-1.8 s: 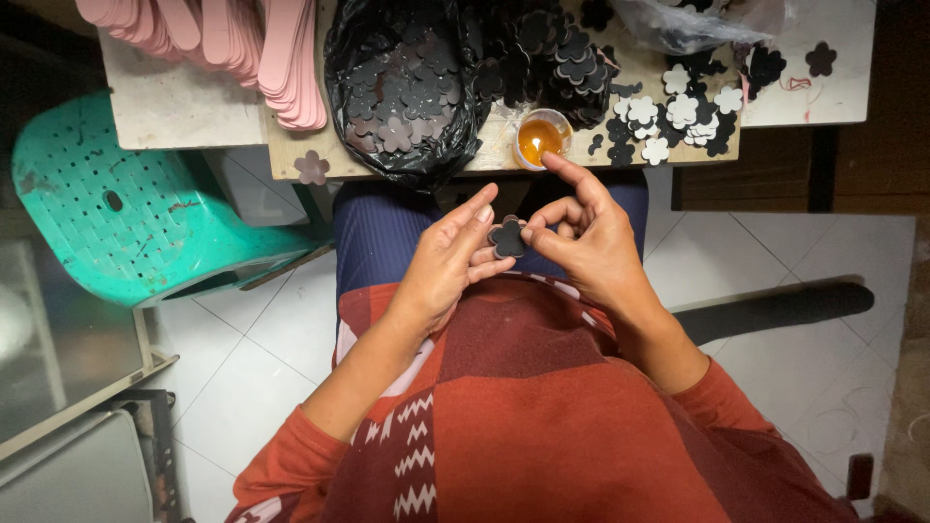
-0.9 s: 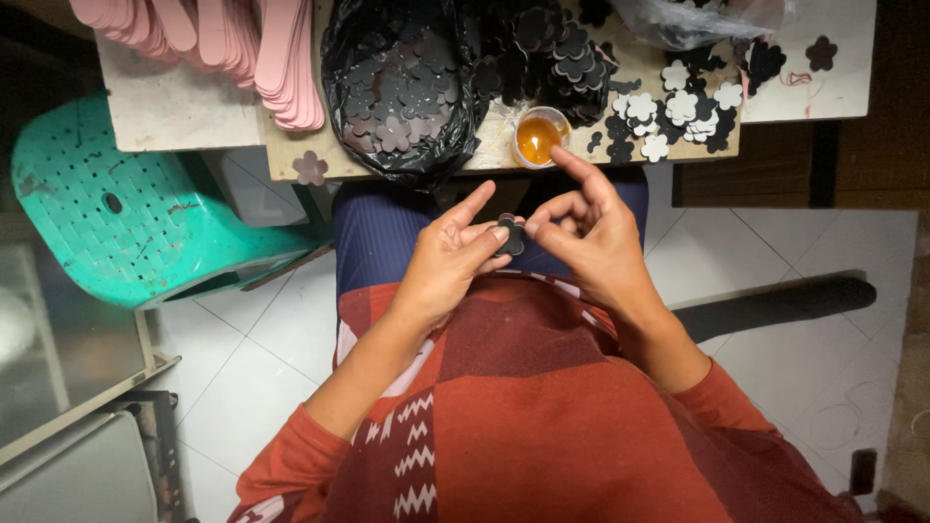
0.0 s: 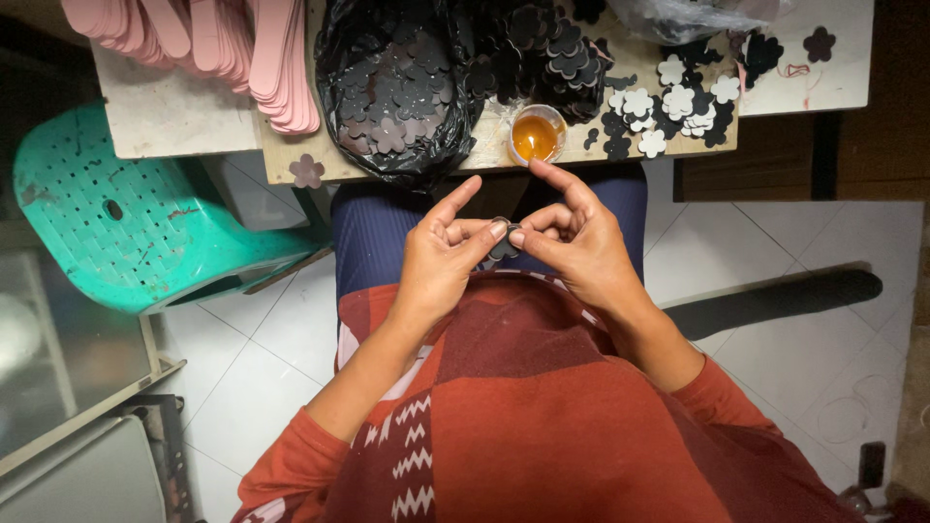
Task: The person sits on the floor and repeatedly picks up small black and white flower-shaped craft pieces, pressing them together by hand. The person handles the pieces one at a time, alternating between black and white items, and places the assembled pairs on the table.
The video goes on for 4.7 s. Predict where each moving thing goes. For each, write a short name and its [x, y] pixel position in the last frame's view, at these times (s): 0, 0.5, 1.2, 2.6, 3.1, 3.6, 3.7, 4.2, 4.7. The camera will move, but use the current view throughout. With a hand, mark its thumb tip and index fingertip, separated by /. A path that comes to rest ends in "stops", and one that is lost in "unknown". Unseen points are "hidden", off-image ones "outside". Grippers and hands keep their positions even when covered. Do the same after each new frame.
layered black and brown flower: [503, 240] [510, 227] [512, 239] [528, 111] hidden hidden hidden hidden hidden
small black-and-white flower cutout: [636, 102] [636, 102] [636, 102] [636, 102] [648, 108] [661, 114] [662, 118] [537, 229] [488, 219]
left hand: [496, 228]/[475, 181] [502, 238]/[473, 179] [505, 246]/[482, 191] [463, 205]/[454, 175] [489, 209]/[482, 182] [491, 212]/[484, 185] [499, 209]/[492, 180] [544, 227]/[548, 206] [474, 216]/[485, 182]
right hand: [518, 236]/[533, 166] [528, 230]/[547, 162] [556, 200]/[551, 159] [543, 103]/[583, 26] [666, 90]/[738, 24] [667, 102]/[728, 31] [674, 112]/[731, 51] [556, 232]/[628, 150] [522, 235]/[507, 215]

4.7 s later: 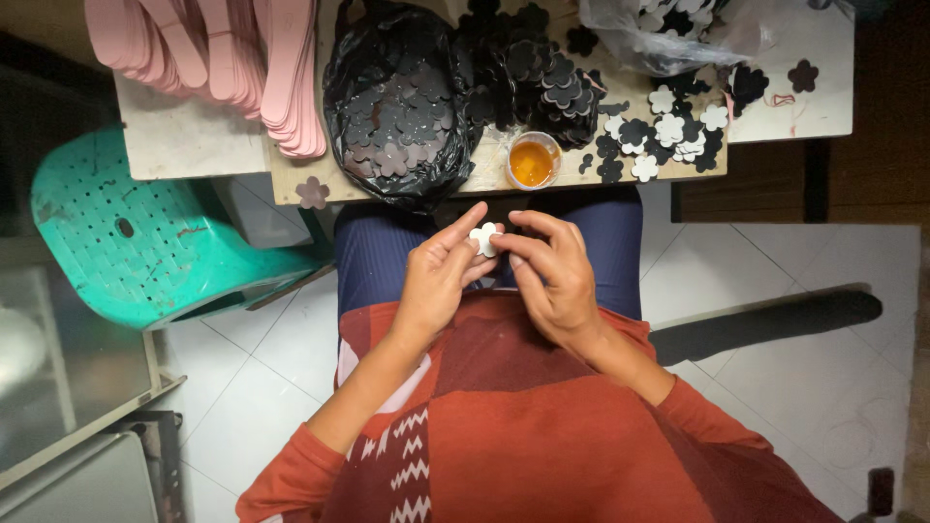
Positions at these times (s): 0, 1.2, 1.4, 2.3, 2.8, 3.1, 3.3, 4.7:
small black-and-white flower cutout: [485, 240] [489, 243] [491, 245] [505, 245] [508, 245] [506, 244] [505, 243] [493, 242]
left hand: [470, 238]/[482, 206] [471, 240]/[467, 204] [470, 240]/[464, 203] [395, 180]/[395, 173] [389, 143]/[368, 98] [374, 133]/[359, 108] [363, 157]/[365, 138] [355, 136]/[355, 128]
right hand: [516, 257]/[501, 238] [511, 269]/[493, 250] [545, 274]/[524, 270] [520, 253]/[532, 210] [519, 258]/[530, 215] [517, 258]/[527, 216] [515, 256]/[526, 214] [504, 254]/[510, 213]

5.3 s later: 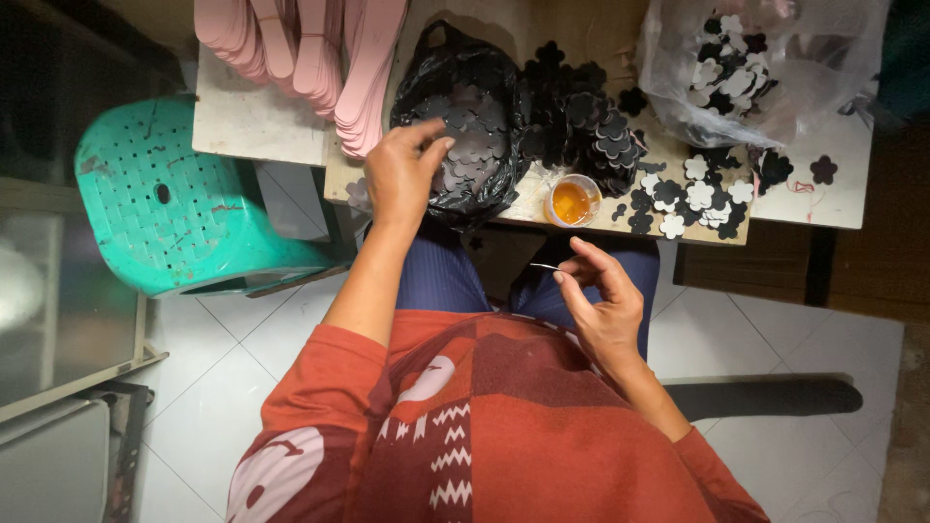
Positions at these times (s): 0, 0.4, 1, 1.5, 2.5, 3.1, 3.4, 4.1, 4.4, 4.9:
small black-and-white flower cutout: [545, 266] [546, 266] [547, 265] [538, 279] [531, 300] [528, 301] [527, 301] [534, 288] stops
brown flower cutout: hidden [431, 136] [510, 257] [520, 277] [527, 299] [525, 301] [526, 301] [533, 287] stops
left hand: [442, 143]/[432, 116] [426, 133]/[420, 113] [509, 243]/[514, 232] [501, 252]/[526, 246] [517, 266]/[530, 269] [516, 267]/[529, 267] [521, 274]/[514, 258] [528, 284]/[511, 243] [530, 283]/[509, 240] [517, 265]/[501, 230]
right hand: [559, 276]/[575, 240] [560, 275]/[578, 237] [564, 270]/[574, 231] [560, 280]/[570, 237] [553, 295]/[556, 244] [548, 296]/[553, 244] [549, 296]/[553, 245] [558, 291]/[571, 242] stops

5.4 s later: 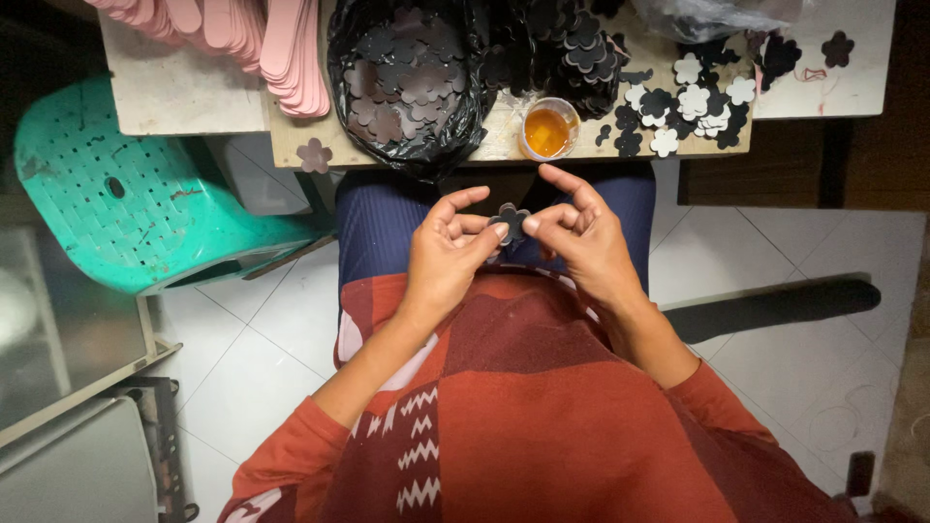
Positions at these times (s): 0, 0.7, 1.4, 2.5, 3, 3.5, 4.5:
small black-and-white flower cutout: hidden hidden hidden hidden hidden [747, 113] [494, 215]
left hand: [500, 228]/[485, 192] [506, 240]/[490, 194] [513, 245]/[499, 195] [514, 213]/[517, 197] [523, 220]/[525, 201] [530, 218]/[532, 199] [492, 207]/[496, 195]
right hand: [532, 221]/[545, 170] [529, 232]/[539, 179] [529, 235]/[540, 173] [725, 79]/[788, 29] [720, 100]/[804, 21] [741, 119]/[802, 75] [531, 163]/[555, 126]

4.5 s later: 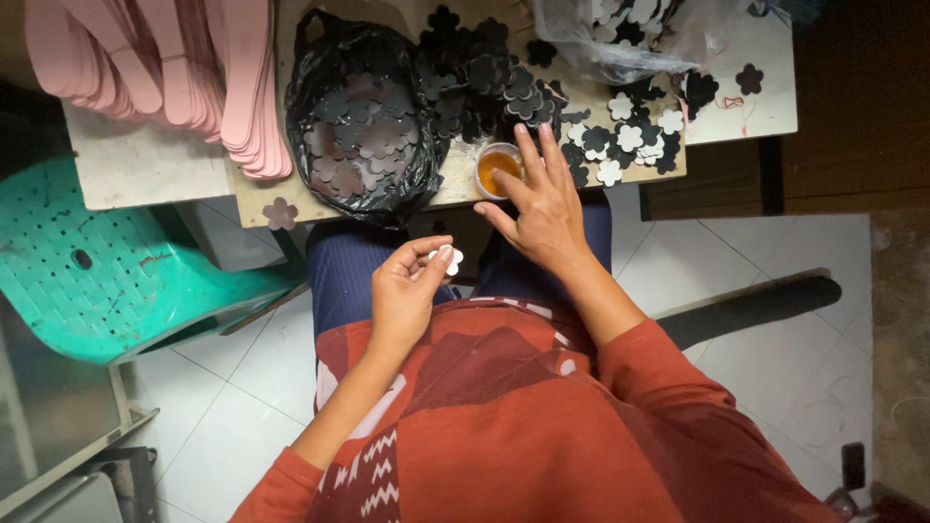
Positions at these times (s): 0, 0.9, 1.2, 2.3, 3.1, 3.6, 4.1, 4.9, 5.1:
left hand: [447, 253]/[450, 241] [430, 249]/[428, 221] [431, 249]/[428, 221] [439, 257]/[433, 218] [440, 256]/[434, 220] [442, 264]/[439, 230] [392, 213]/[398, 212] [365, 157]/[343, 125] [364, 159]/[350, 136]
right hand: [479, 209]/[497, 175] [485, 227]/[507, 196] [487, 236]/[507, 206] [475, 275]/[455, 257] [522, 270]/[499, 260] [470, 270]/[477, 229] [468, 264]/[481, 219] stops

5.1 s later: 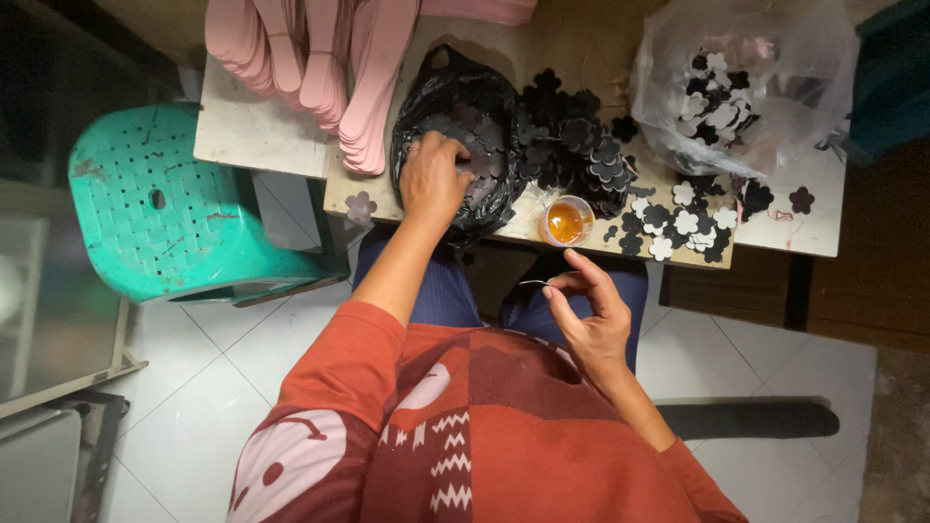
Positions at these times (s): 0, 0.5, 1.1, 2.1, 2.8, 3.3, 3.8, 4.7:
small black-and-white flower cutout: [533, 282] [536, 278] [537, 288] [529, 302] [527, 296] [525, 296] [527, 296] [529, 288]
brown flower cutout: hidden [464, 176] [502, 296] [526, 299] [526, 296] [525, 297] [527, 296] [529, 288]
left hand: [468, 177]/[464, 155] [481, 191]/[471, 176] [502, 303]/[494, 297] [504, 274]/[530, 276] [506, 277]/[529, 274] [509, 278]/[530, 273] [523, 293]/[531, 271] [526, 292]/[520, 262]

